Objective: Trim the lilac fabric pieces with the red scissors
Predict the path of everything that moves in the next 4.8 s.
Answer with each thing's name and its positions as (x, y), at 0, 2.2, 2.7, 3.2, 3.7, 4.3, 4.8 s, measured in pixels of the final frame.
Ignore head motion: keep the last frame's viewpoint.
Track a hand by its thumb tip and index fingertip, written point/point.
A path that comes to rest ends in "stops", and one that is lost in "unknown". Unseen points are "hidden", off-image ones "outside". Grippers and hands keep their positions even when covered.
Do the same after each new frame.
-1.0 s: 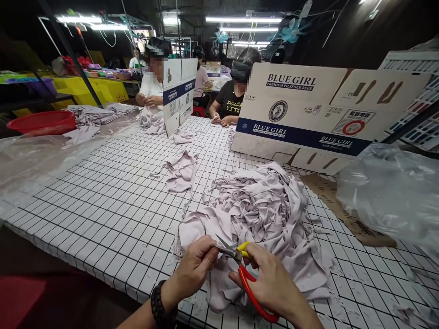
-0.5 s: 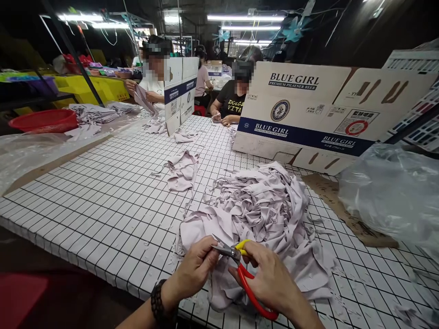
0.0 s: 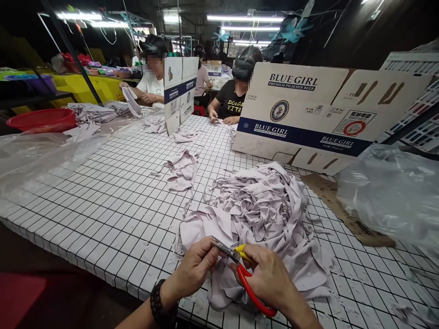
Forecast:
red and yellow scissors: (242, 266) (271, 220) (280, 243) (275, 248) (267, 254) (255, 283) (274, 278)
lilac fabric piece: (205, 228) (180, 179) stops
lilac fabric piece: hidden (227, 217) (226, 215) (200, 231) (196, 198) (204, 219) (209, 225)
left hand: (219, 248)/(221, 262) (233, 204)/(230, 203) (226, 210)/(229, 208) (192, 210)/(195, 210) (186, 138)/(197, 140) (246, 224)/(240, 244) (241, 249)/(242, 252)
right hand: (235, 264)/(251, 270) (259, 211)/(258, 212) (265, 236)/(269, 235) unknown

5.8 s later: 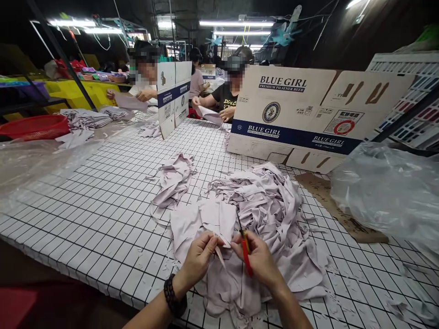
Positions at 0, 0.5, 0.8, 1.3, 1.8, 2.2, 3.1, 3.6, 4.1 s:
red and yellow scissors: (245, 249) (246, 260) (244, 259) (243, 261) (243, 262) (251, 255) (256, 237) (216, 256) (214, 247)
lilac fabric piece: (201, 225) (201, 227) (201, 227) (200, 226) (201, 226) (201, 227) (206, 233) (204, 234) (203, 229)
left hand: (218, 237)/(224, 247) (223, 242)/(223, 256) (223, 242)/(222, 256) (221, 243)/(225, 254) (220, 242)/(225, 255) (223, 241)/(228, 252) (201, 277)/(193, 284) (203, 260)/(207, 268) (196, 249)/(203, 258)
right hand: (230, 247)/(235, 245) (236, 265)/(245, 261) (236, 264)/(242, 258) (233, 263)/(242, 264) (234, 260)/(246, 265) (234, 251)/(248, 258) (249, 239)/(253, 238) (199, 257)/(203, 252) (197, 250)/(205, 248)

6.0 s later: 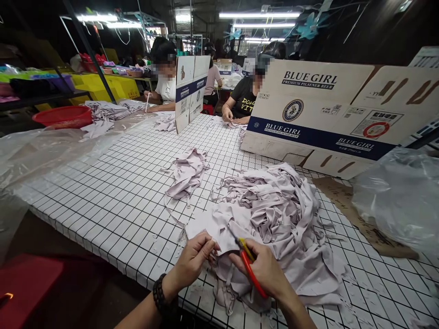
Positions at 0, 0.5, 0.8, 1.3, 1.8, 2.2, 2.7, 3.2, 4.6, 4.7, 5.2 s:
red and yellow scissors: (247, 259) (236, 242) (292, 238) (261, 207) (274, 215) (256, 206) (262, 252) (248, 228) (240, 233) (236, 231) (225, 189)
lilac fabric piece: (214, 226) (218, 225) (191, 164) (188, 172) stops
lilac fabric piece: hidden hidden hidden hidden (246, 219) (240, 214) (235, 227) (233, 232) (227, 233) (224, 233) (228, 215)
left hand: (215, 241)/(219, 252) (213, 226)/(218, 214) (202, 174)/(199, 159) (253, 225)/(251, 226) (251, 218)/(257, 220) (245, 221)/(251, 221) (233, 238)/(236, 243) (230, 252)/(236, 248) (223, 250)/(228, 247) (223, 250)/(226, 246) (206, 207)/(206, 208)
right hand: (231, 256)/(246, 258) (227, 238)/(229, 237) (277, 223)/(277, 225) (258, 206)/(259, 206) (259, 211)/(263, 213) (244, 204)/(250, 208) (243, 246)/(250, 248) (241, 230)/(242, 226) (230, 234)/(227, 228) (228, 235)/(225, 229) (219, 197)/(222, 193)

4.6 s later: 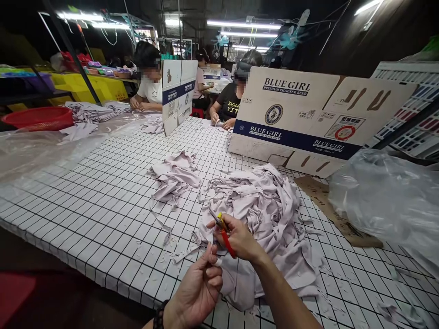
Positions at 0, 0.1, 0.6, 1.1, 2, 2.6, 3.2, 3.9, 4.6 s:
red and yellow scissors: (224, 233) (219, 231) (208, 190) (226, 199) (244, 226) (239, 249) (250, 268) (248, 268) (248, 272)
lilac fabric piece: (211, 234) (209, 234) (210, 216) (211, 211) (214, 224) (209, 219) (212, 224) stops
left hand: (208, 251)/(212, 247) (208, 252)/(210, 247) (188, 208)/(188, 210) (197, 192)/(202, 195) (197, 219)/(199, 218) (216, 237)/(219, 243) (221, 249)/(225, 261) (222, 254)/(226, 263) (221, 252)/(227, 266)
right hand: (214, 235)/(211, 229) (213, 235)/(209, 230) (202, 198)/(205, 194) (209, 217)/(222, 205) (224, 220)/(237, 222) (219, 247)/(232, 248) (239, 272)/(253, 267) (239, 268)/(255, 268) (238, 268)/(258, 272)

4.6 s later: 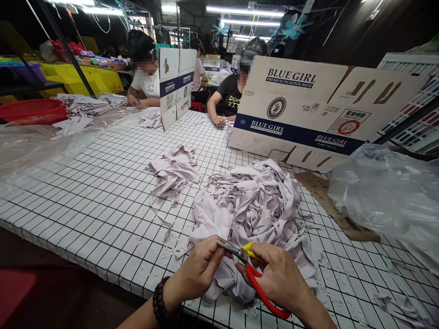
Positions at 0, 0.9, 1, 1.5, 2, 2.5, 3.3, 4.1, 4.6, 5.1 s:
red and yellow scissors: (250, 268) (236, 199) (244, 197) (295, 204) (252, 264) (251, 256) (222, 231) (227, 247) stops
lilac fabric piece: (214, 220) (197, 214) (190, 211) hidden (205, 209) (208, 213) (195, 209) stops
left hand: (224, 249)/(229, 262) (167, 209)/(175, 210) (156, 191)/(165, 192) (140, 86)/(155, 95) (229, 208)/(222, 232) (215, 241)/(221, 242) (197, 228)/(205, 234) (205, 235)/(207, 245) stops
right hand: (240, 264)/(260, 268) (228, 208)/(235, 204) (231, 208)/(239, 202) (260, 214)/(266, 211) (233, 258)/(236, 257) (229, 250)/(233, 249) (207, 234)/(214, 232) (219, 251)/(228, 247) (218, 249)/(226, 249) (219, 248)/(229, 253)

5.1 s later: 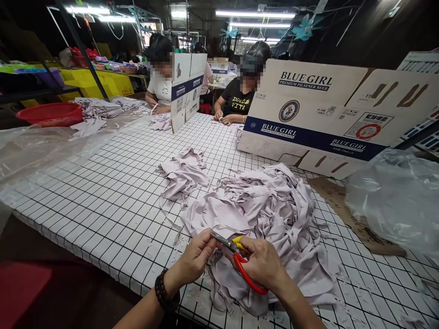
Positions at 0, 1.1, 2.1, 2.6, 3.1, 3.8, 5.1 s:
red and yellow scissors: (239, 255) (267, 193) (391, 188) (318, 183) (201, 278) (268, 252) (330, 286)
lilac fabric piece: (211, 216) (188, 175) (184, 179) stops
lilac fabric piece: hidden hidden (254, 180) (254, 222) (244, 230) (244, 230) (308, 239)
left hand: (217, 239)/(221, 252) (200, 162)/(193, 166) (215, 161)/(216, 152) (235, 243)/(240, 248) outside/(251, 314) (240, 236)/(227, 239) (319, 268)/(312, 279)
right hand: (230, 255)/(240, 260) (265, 189)/(265, 189) (343, 185)/(350, 186) (298, 187)/(301, 186) (215, 277)/(209, 277) (259, 254)/(265, 254) (301, 271)/(315, 275)

